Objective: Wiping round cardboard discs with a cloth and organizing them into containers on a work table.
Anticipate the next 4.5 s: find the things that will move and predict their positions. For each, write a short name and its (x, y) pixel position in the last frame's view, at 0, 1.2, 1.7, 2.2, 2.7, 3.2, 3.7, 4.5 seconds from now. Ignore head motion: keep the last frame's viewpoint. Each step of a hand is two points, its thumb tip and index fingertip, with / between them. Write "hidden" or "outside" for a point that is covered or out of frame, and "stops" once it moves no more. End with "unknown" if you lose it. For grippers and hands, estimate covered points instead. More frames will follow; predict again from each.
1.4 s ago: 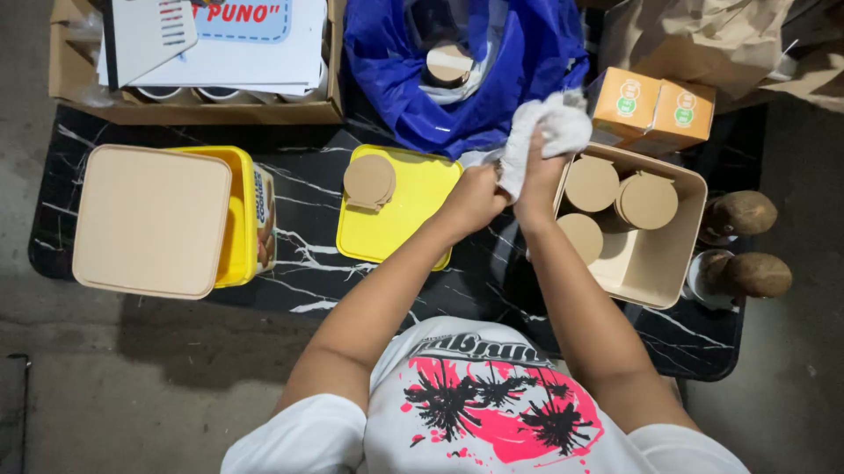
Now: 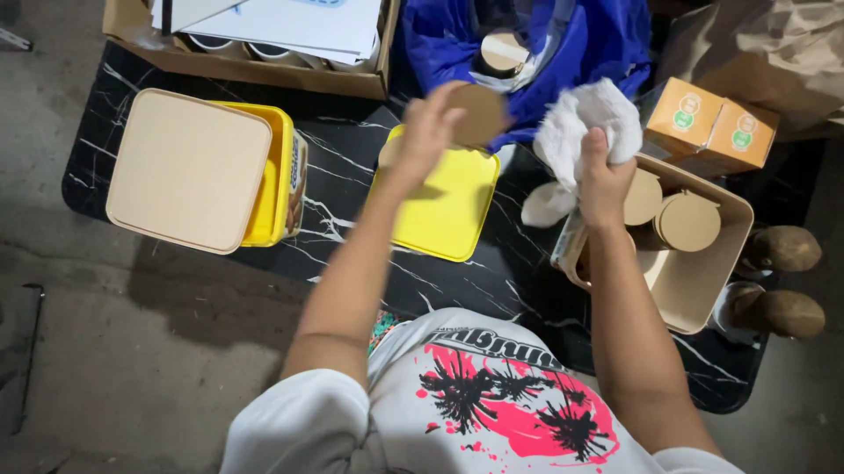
white cloth: (584, 132) (587, 151) (591, 155) (588, 166) (590, 163) (596, 154) (595, 158) (573, 156)
round cardboard disc: (475, 115) (393, 168) stops
left hand: (463, 112)/(462, 84) (573, 61)/(568, 50) (573, 18)/(566, 15) outside (526, 4)/outside outside outside (460, 125)/(452, 110)
right hand: (596, 130)/(591, 127) (592, 151)/(597, 140) (601, 154)/(613, 139) (593, 172)/(605, 158) (595, 172)/(607, 158) (598, 163)/(610, 147) (597, 163)/(608, 147) (600, 155)/(583, 139)

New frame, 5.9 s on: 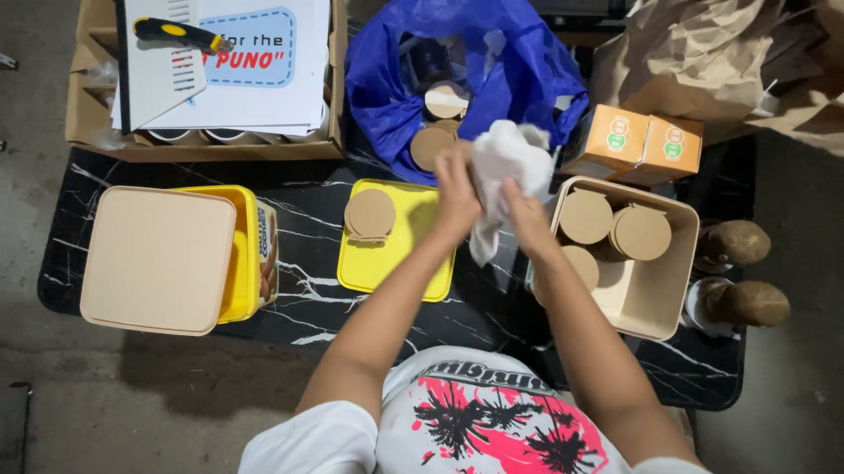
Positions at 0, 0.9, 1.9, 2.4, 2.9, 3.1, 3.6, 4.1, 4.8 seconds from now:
white cloth: (508, 169) (505, 141) (539, 135) (514, 133) (523, 132) (529, 129) (529, 127) (536, 136) (530, 168)
round cardboard disc: (464, 155) hidden (487, 164) (488, 161) (489, 158) (472, 154) (487, 161) (495, 149) (497, 145)
left hand: (489, 180)/(460, 144) (490, 189)/(490, 174) (486, 181)/(482, 145) (475, 187)/(476, 182) (490, 177)/(492, 172) (481, 175)/(484, 173) (484, 176)/(487, 160) (492, 152)/(501, 162) (483, 167)/(490, 177)
right hand: (511, 182)/(494, 189) (492, 172)/(497, 151) (520, 147)/(512, 147) (510, 137)/(511, 123) (535, 135)/(518, 131) (503, 150)/(514, 137) (518, 128)/(519, 117) (536, 140)/(525, 133) (508, 166)/(488, 176)

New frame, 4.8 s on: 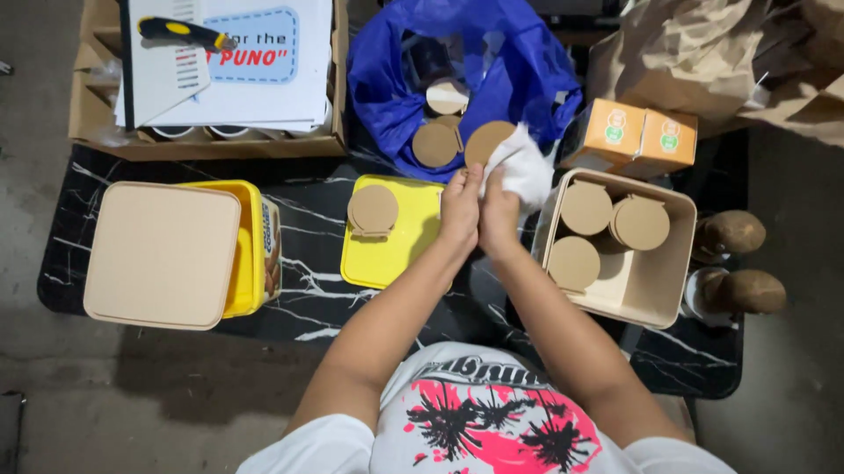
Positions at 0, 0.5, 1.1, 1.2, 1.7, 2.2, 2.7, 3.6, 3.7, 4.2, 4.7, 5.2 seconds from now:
white cloth: (522, 169) (533, 150) (538, 138) (542, 148) (528, 141) (518, 172) (532, 167) (531, 167) (528, 167) (539, 140) (528, 142) (518, 156)
round cardboard disc: (489, 146) (483, 154) (479, 174) (465, 167) (493, 153) (467, 130) (379, 205) (372, 198) stops
round cardboard disc: (435, 144) (435, 144) (435, 144) (435, 144) (435, 144) (435, 144) (435, 144) (443, 137) (441, 142) (498, 164) (505, 162) (478, 150)
left hand: (476, 168)/(483, 178) (480, 171)/(489, 177) (466, 167)/(458, 140) (460, 165)/(445, 132) (493, 166)/(499, 147) (455, 120)/(455, 106) (385, 193)/(385, 192) (438, 154)/(425, 126) (434, 148)/(427, 135) (491, 185)/(489, 177) (494, 183)/(495, 171) (463, 165)/(456, 160)
right hand: (501, 167)/(481, 177) (518, 138)/(513, 132) (578, 140)/(545, 117) (567, 152)/(533, 132) (513, 153)/(502, 147) (515, 160)/(506, 164) (554, 147)/(537, 148) (557, 154)/(537, 150) (527, 160)/(524, 153) (524, 139)/(496, 159) (535, 144)/(499, 164) (529, 139)/(504, 144)

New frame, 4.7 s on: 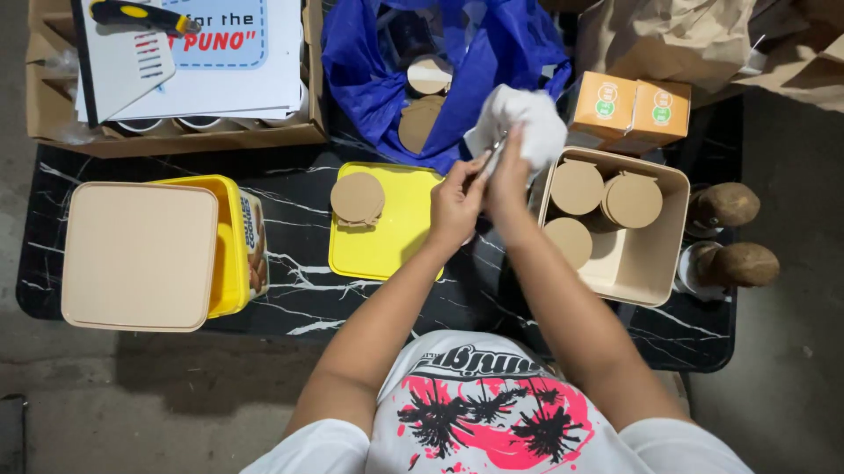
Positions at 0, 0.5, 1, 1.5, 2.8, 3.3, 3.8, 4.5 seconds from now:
white cloth: (518, 128) (509, 142) (503, 112) (506, 125) (519, 131) (536, 114) (468, 126) (491, 167)
round cardboard disc: (491, 155) (462, 142) hidden hidden (485, 140) (485, 143) (478, 151) (467, 164)
left hand: (484, 174)/(484, 162) (450, 156)/(443, 151) (486, 186)/(490, 162) (488, 181)/(492, 154) (476, 160)/(476, 164) (473, 163)/(468, 151) (464, 147)/(472, 132) (467, 162)/(472, 153)
right hand: (525, 130)/(490, 152) (519, 125)/(493, 131) (501, 128)/(528, 113) (510, 120)/(504, 121) (519, 116)/(507, 112) (528, 97)/(522, 106) (481, 136)/(468, 140) (506, 139)/(486, 137)

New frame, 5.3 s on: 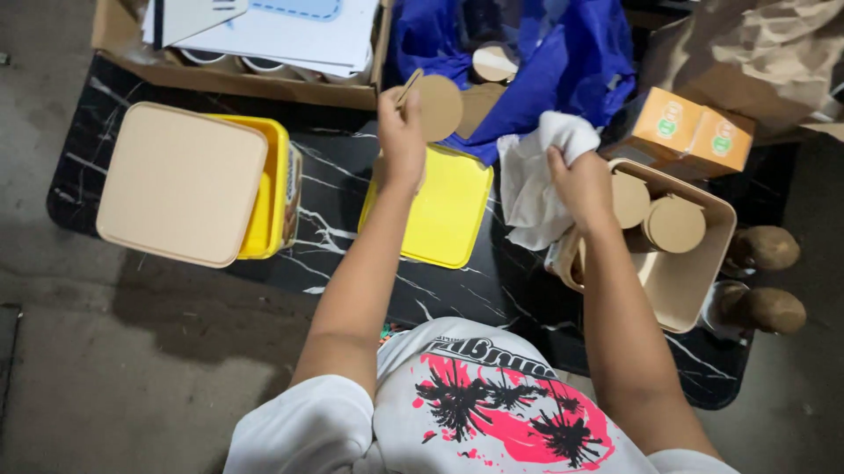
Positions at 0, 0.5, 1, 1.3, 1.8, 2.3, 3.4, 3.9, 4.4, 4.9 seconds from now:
round cardboard disc: (433, 107) (400, 169) (392, 172) (391, 172) hidden hidden hidden hidden hidden hidden
stack of cardboard discs: (388, 174) (388, 174) (391, 183) (391, 181) (412, 161) (422, 176) (476, 183) (492, 181) (507, 182) (512, 180)
left hand: (414, 94)/(410, 89) (370, 172)/(354, 163) (391, 184)/(370, 167) (392, 189)/(369, 170) (405, 177)/(385, 147) (407, 198)/(404, 153) (442, 166)/(483, 135) (482, 182)/(499, 142) (499, 188)/(514, 144) (496, 186)/(514, 146)
right hand: (549, 151)/(563, 155) (439, 173)/(447, 175) (400, 192)/(421, 161) (400, 193)/(414, 165) (418, 178)/(427, 142) (435, 195)/(432, 147) (519, 200)/(500, 183) (507, 190)/(523, 172) (541, 173)/(543, 170) (556, 171)/(546, 165)

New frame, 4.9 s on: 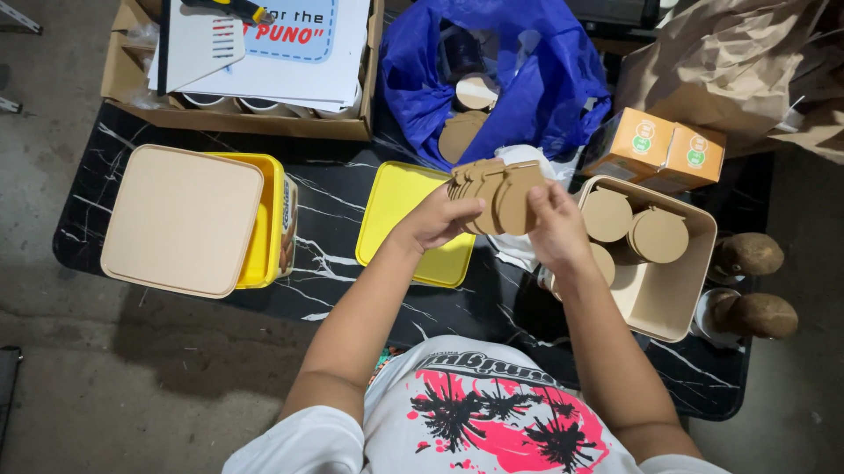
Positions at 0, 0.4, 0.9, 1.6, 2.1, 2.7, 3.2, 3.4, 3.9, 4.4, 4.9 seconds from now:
stack of cardboard discs: (498, 198) (498, 193) (495, 192) (500, 203) (502, 198) (497, 196) (474, 202) (434, 196) (421, 210) (406, 202) (408, 203)
left hand: (481, 203)/(497, 166) (476, 201)/(494, 163) (473, 198)/(488, 159) (486, 201)/(498, 174) (480, 194)/(491, 170) (469, 178)/(482, 162) (450, 177)/(456, 179) (432, 204)/(410, 182) (417, 226)/(398, 195) (401, 207)/(390, 182) (418, 180)/(408, 160)
right hand: (539, 188)/(530, 183) (550, 182)/(534, 178) (548, 186)/(530, 177) (529, 201)/(517, 185) (537, 197)/(520, 183) (540, 199)/(522, 185) (481, 197)/(479, 180) (442, 200)/(451, 178) (426, 227)/(431, 190) (413, 210)/(424, 190) (441, 213)/(452, 193)

